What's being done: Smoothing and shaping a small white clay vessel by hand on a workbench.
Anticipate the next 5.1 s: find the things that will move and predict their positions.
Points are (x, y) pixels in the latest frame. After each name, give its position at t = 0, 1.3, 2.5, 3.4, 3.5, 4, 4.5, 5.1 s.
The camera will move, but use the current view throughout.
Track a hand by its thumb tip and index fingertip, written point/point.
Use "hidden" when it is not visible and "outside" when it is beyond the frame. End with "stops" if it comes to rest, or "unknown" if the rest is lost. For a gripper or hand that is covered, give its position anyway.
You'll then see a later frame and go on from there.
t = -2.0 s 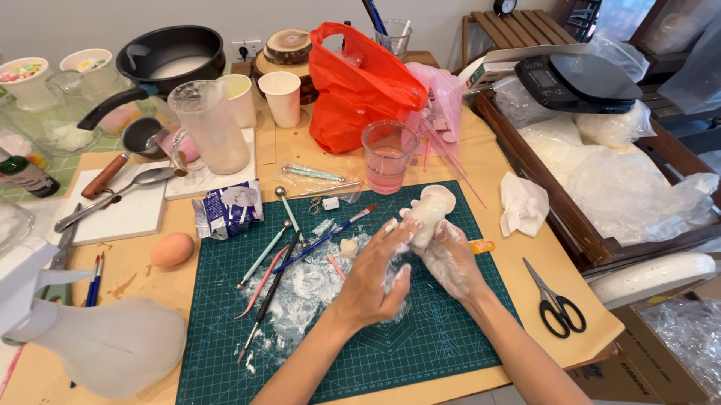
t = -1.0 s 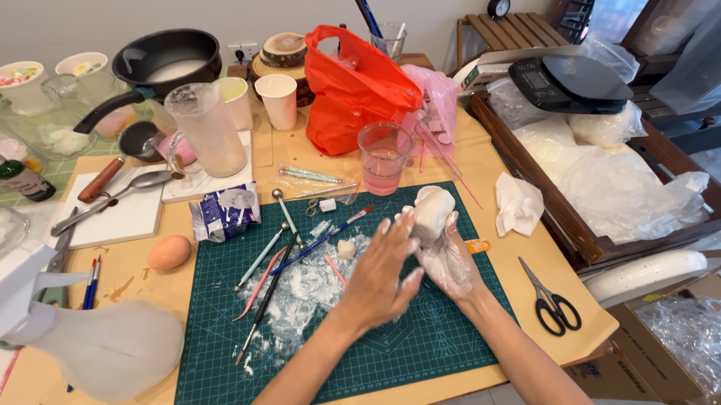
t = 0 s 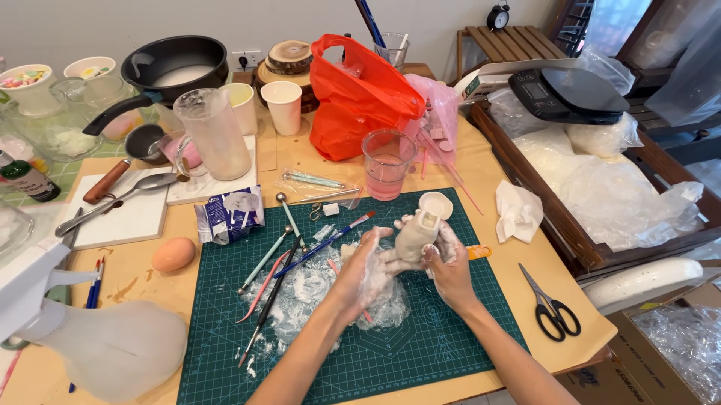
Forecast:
small white clay vase with square mouth: (417, 235) (455, 247) (458, 297) stops
left hand: (374, 234)/(390, 231) (400, 275)/(403, 251) (449, 310)/(436, 266) (434, 266)/(436, 246) (432, 264)/(435, 248) (424, 272)/(425, 254) (436, 294)/(433, 267) (435, 318)/(424, 282)
right hand: (421, 242)/(418, 215) (457, 241)/(433, 236) (446, 319)/(473, 275) (442, 315)/(456, 281) (442, 315)/(454, 283) (462, 304)/(461, 270) (470, 292)/(457, 276) (458, 319)/(459, 268)

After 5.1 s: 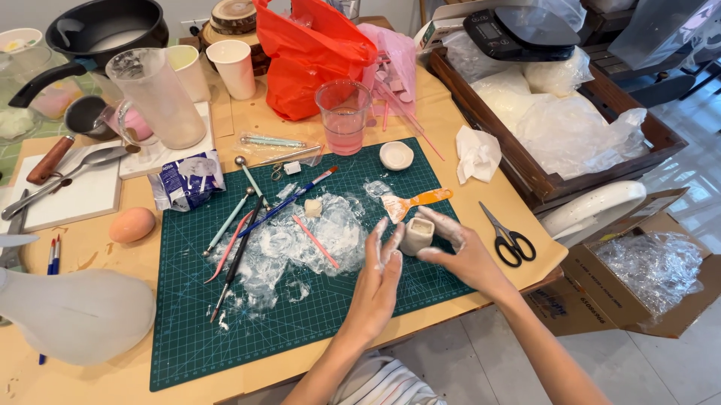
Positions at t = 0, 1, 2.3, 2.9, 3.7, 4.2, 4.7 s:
small white clay vase with square mouth: (417, 236) (414, 238) (444, 204) (458, 155) (413, 149) (398, 151) (398, 151)
small round white clay bowl: (395, 155) (395, 155) (395, 155) (404, 158) (373, 148) (333, 156) (383, 187)
left hand: (395, 253)/(386, 224) (412, 266)/(382, 233) (385, 207)/(401, 207) (407, 184)/(408, 138) (386, 161)/(382, 134) (328, 148)/(342, 134) (377, 214)/(400, 164)
right hand: (420, 256)/(420, 210) (411, 262)/(418, 222) (441, 213)/(441, 198) (450, 163)/(448, 155) (402, 168)/(405, 148) (391, 175)/(408, 125) (403, 147)/(348, 153)

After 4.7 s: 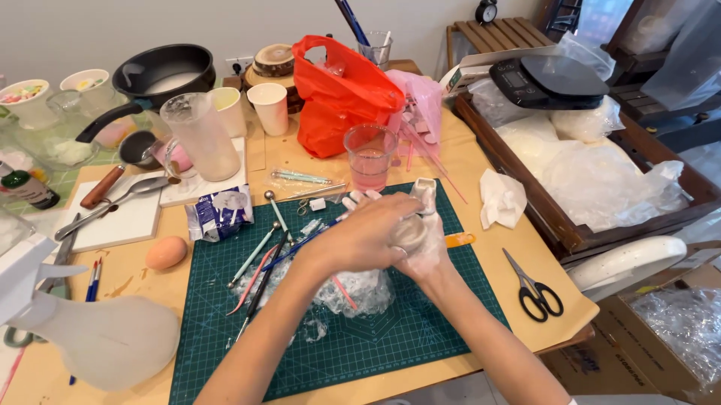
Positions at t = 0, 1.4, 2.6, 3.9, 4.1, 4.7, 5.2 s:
small round white clay bowl: (407, 231) (380, 209) (396, 213) (401, 214) (399, 222) (392, 217) (399, 218)
left hand: (400, 260)/(425, 209) (367, 195)/(370, 185) (375, 233)/(383, 206) (395, 250)/(398, 233) (398, 251)/(400, 235) (405, 255)/(410, 237) (393, 248)/(390, 216)
right hand: (427, 188)/(373, 193) (399, 187)/(374, 187) (412, 197)/(390, 200) (425, 195)/(396, 185) (423, 197)/(404, 185) (433, 200)/(412, 180) (445, 192)/(410, 176)

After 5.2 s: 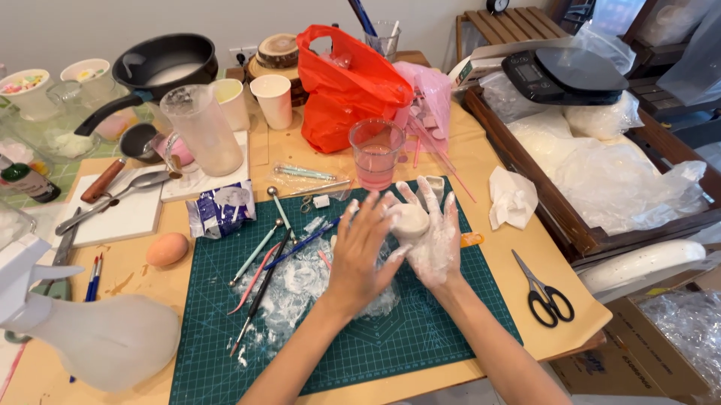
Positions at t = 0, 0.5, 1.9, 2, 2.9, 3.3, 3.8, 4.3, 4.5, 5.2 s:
small round white clay bowl: (408, 222) (409, 240) (396, 234) (395, 235) (398, 225) (388, 230) (387, 231) (387, 229) (384, 229) (389, 224)
left hand: (400, 253)/(399, 220) (392, 260)/(411, 251) (389, 168)/(388, 132) (402, 164)/(396, 140) (384, 228)/(400, 201) (379, 287)/(398, 257) (384, 294)/(402, 264) (379, 289)/(393, 255) (384, 292)/(396, 262) (389, 273)/(395, 243)
right hand: (456, 196)/(419, 177) (417, 205)/(393, 213) (412, 214)/(389, 214) (411, 214)/(392, 216) (417, 208)/(398, 207) (405, 210)/(376, 218) (407, 210)/(378, 215) (406, 210)/(377, 213) (404, 210)/(372, 215) (413, 208)/(382, 205)

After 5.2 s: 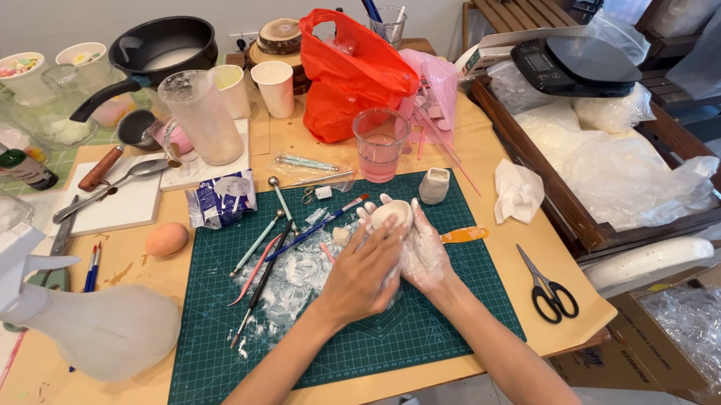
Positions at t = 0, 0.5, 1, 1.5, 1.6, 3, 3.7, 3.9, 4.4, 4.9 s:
left hand: (391, 267)/(397, 237) (366, 295)/(395, 261) (371, 293)/(403, 264) (380, 293)/(397, 259) (378, 293)/(399, 259) (401, 136)/(388, 100) (415, 122)/(398, 99) (395, 135)/(387, 101) (394, 248)/(397, 204) (394, 261)/(396, 223)
right hand: (415, 201)/(383, 197) (414, 201)/(372, 203) (407, 203)/(366, 214) (413, 201)/(381, 198) stops

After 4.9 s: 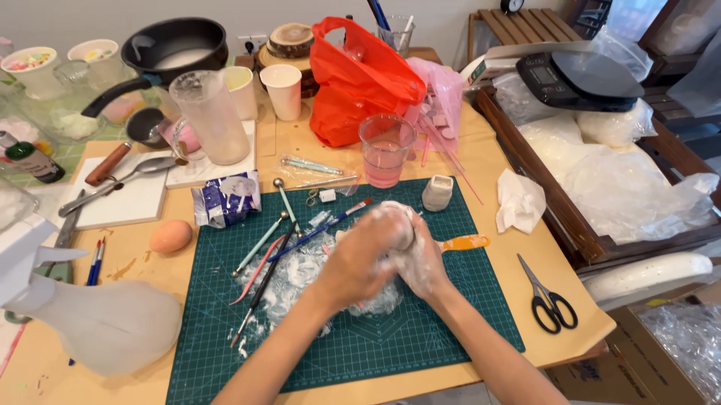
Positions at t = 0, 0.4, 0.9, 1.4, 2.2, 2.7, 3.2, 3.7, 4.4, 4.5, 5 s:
small round white clay bowl: (395, 227) (392, 224) (390, 234) (398, 238) (404, 235) (412, 231) (400, 230) (407, 226) (407, 225) (408, 226) (401, 226)
left hand: (397, 265)/(400, 228) (403, 289)/(413, 261) (381, 234)/(389, 207) (397, 263)/(398, 224) (371, 239)/(375, 211) (376, 177)/(377, 144) (431, 146)/(398, 123) (407, 142)/(402, 119) (377, 250)/(377, 224) (382, 257)/(384, 227) (386, 261)/(381, 224)
right hand: (411, 210)/(383, 205) (419, 207)/(377, 219) (428, 211)/(377, 210) (416, 210)/(390, 216) (412, 207)/(379, 205) (423, 209)/(390, 209) (417, 208)/(391, 212) (421, 208)/(399, 204) stops

